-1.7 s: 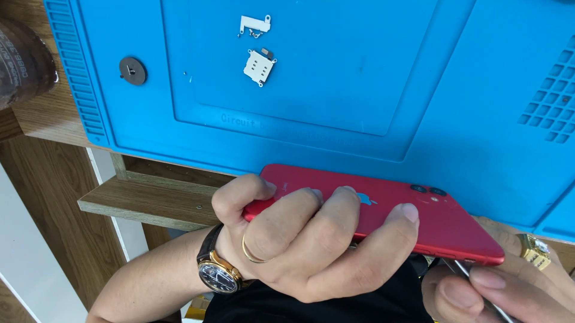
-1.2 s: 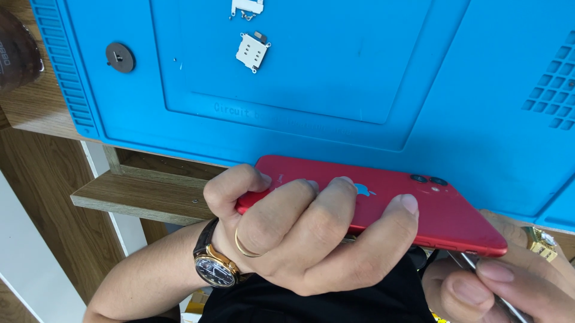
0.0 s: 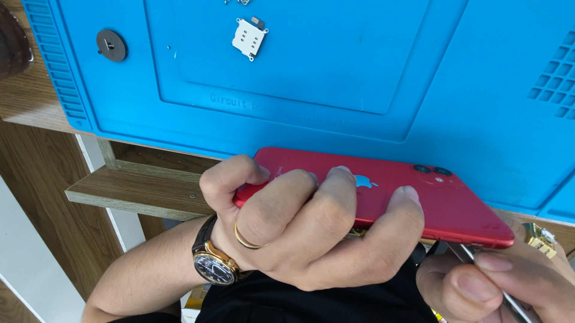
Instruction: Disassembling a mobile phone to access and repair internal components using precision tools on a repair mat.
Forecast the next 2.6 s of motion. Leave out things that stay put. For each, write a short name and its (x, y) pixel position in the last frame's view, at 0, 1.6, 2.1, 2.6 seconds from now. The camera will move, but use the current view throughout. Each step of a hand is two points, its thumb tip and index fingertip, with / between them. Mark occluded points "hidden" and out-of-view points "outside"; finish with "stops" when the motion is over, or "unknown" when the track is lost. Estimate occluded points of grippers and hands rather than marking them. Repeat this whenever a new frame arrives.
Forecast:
metal tweezers: (499, 289) (509, 290) (516, 291) (520, 292)
left hand: (407, 231)/(401, 200) (398, 223)/(405, 200) (401, 229)/(404, 199) (416, 221)/(405, 200)
right hand: (469, 254)/(474, 248) (482, 249)/(495, 251) (481, 242)/(495, 250) (468, 259)/(476, 225)

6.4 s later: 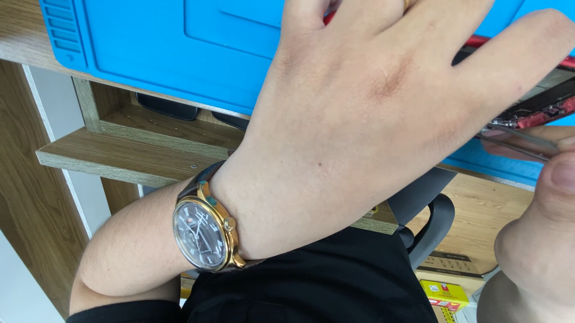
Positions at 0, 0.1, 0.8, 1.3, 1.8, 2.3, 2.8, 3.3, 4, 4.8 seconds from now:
red phone housing: (530, 103) (528, 106) (543, 99) (545, 102) (563, 98) (563, 94) (553, 102) (561, 101) outside (574, 87)
metal tweezers: hidden (525, 148) (537, 133) (539, 153) (530, 181) (541, 137) (541, 161) (536, 194) (534, 131) (541, 131)
left hand: (487, 109)/(483, 55) (481, 104)/(477, 51) (478, 103)/(476, 42) (483, 84)/(480, 20) (477, 89)/(480, 20) (476, 75)/(476, 6) (477, 67)/outside (481, 75)/outside (457, 75)/(458, 7) (458, 74)/(462, 5)

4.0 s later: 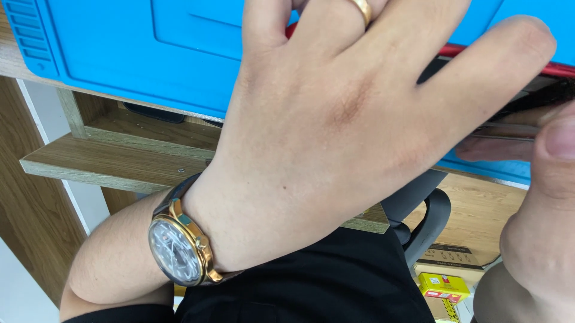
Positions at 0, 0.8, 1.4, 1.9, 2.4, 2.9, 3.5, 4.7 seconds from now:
red phone housing: (539, 88) (537, 96) (521, 115) (517, 111) (530, 111) (538, 116) (415, 132) (403, 120)
metal tweezers: (512, 133) (516, 135) (507, 157) (493, 154) hidden hidden (551, 269) (407, 235)
phone logic board: hidden hidden hidden hidden hidden (556, 164) (438, 146) (416, 149)
left hand: (421, 84)/(422, 12) (423, 82)/(429, 9) (415, 73)/(421, 3) (411, 73)/(418, 6) (421, 87)/(430, 10) (407, 169)/(420, 63) (326, 139)/(394, 84) (394, 225)/(392, 193)
right hand: (545, 147)/(523, 151) (541, 155)/(505, 153) (519, 152)/(480, 147) (540, 155)/(498, 152) unknown

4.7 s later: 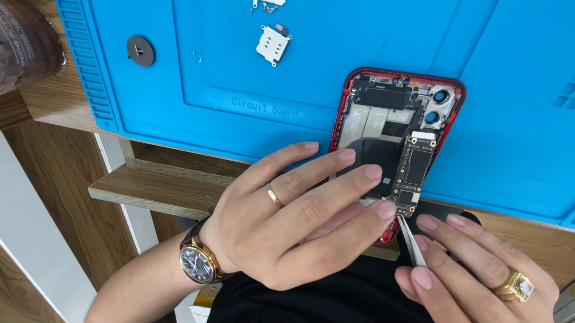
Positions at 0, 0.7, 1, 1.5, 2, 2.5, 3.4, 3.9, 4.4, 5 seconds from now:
red phone housing: (391, 151) (386, 144) (383, 142) (387, 144) (395, 141) (400, 130) (395, 131) (396, 132) (395, 132) (389, 139)
metal tweezers: (415, 253) (450, 255) (484, 249) (486, 239) (487, 235) (489, 240) (483, 221) (479, 218) (468, 205) (473, 206)
phone logic board: (414, 172) (398, 173) (394, 156) (406, 169) (423, 176) (423, 164) (402, 169) (400, 171) (392, 169) (389, 167)
left hand: (388, 242)/(379, 214) (406, 213)/(398, 202) (396, 200)/(390, 193) (412, 199)/(386, 144) (429, 212)/(406, 165) (399, 197)/(408, 163) (400, 191)/(378, 171) (394, 187)/(385, 170) (384, 184)/(371, 168) (376, 176)/(373, 176)
right hand: (396, 285)/(407, 263) (440, 193)/(400, 139) (459, 189)/(441, 133) (471, 163)/(443, 136) (468, 173)/(448, 136) (452, 186)/(450, 150) (457, 185)/(456, 151) (450, 176)/(451, 149) (460, 156)/(428, 128) (458, 161)/(427, 129)

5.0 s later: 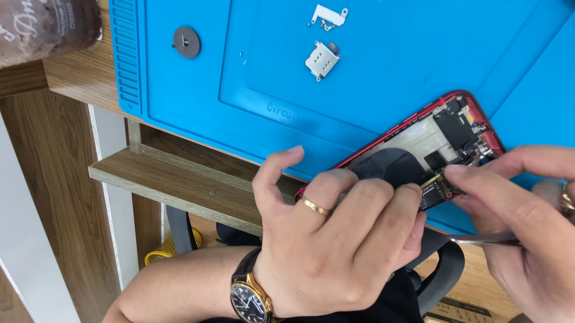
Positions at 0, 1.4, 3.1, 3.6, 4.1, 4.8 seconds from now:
red phone housing: (409, 163) (420, 164) (427, 177) stops
metal tweezers: (487, 239) (544, 263) hidden (511, 274) (522, 190) outside
phone logic board: (430, 193) (408, 186) (423, 170) (356, 167) (174, 196) (203, 181)
small narrow metal bracket: hidden (437, 176) (437, 176) (437, 176) (441, 159) outside
left hand: (416, 200)/(412, 199) (397, 204)/(390, 179) (415, 192)/(416, 159) (355, 181)/(341, 156) (132, 216)/(219, 187) (213, 193)/(184, 163)
right hand: (475, 194)/(452, 160) (498, 210)/(486, 174) (446, 280)/(454, 236) (521, 318)/(534, 263) (464, 185)/(478, 132) outside

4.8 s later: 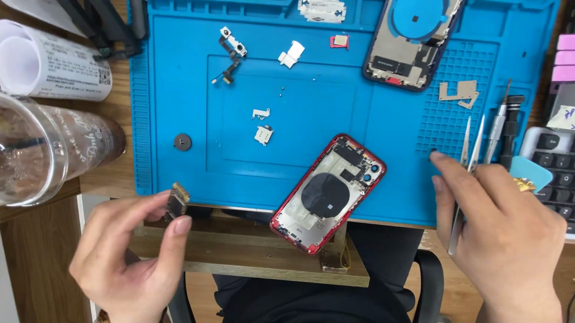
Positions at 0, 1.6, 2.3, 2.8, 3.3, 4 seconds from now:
metal tweezers: (465, 184) (453, 158) stops
phone logic board: (177, 203) (558, 238) outside (424, 172) (356, 215) (506, 235)
dark blue phone housing: (415, 31) (415, 31) (409, 4) (395, 161) (345, 221) (353, 229)
small narrow metal bracket: (434, 152) (422, 148) stops
left hand: (184, 208)/(166, 195) outside (460, 6)/outside (413, 180)/(386, 80) (322, 252)/(311, 187) (304, 255)/(298, 191)
right hand: (438, 177)/(437, 157) (568, 237)/(530, 231) outside (449, 201)/(455, 168) (371, 243)/(379, 209) (469, 242)/(492, 197)

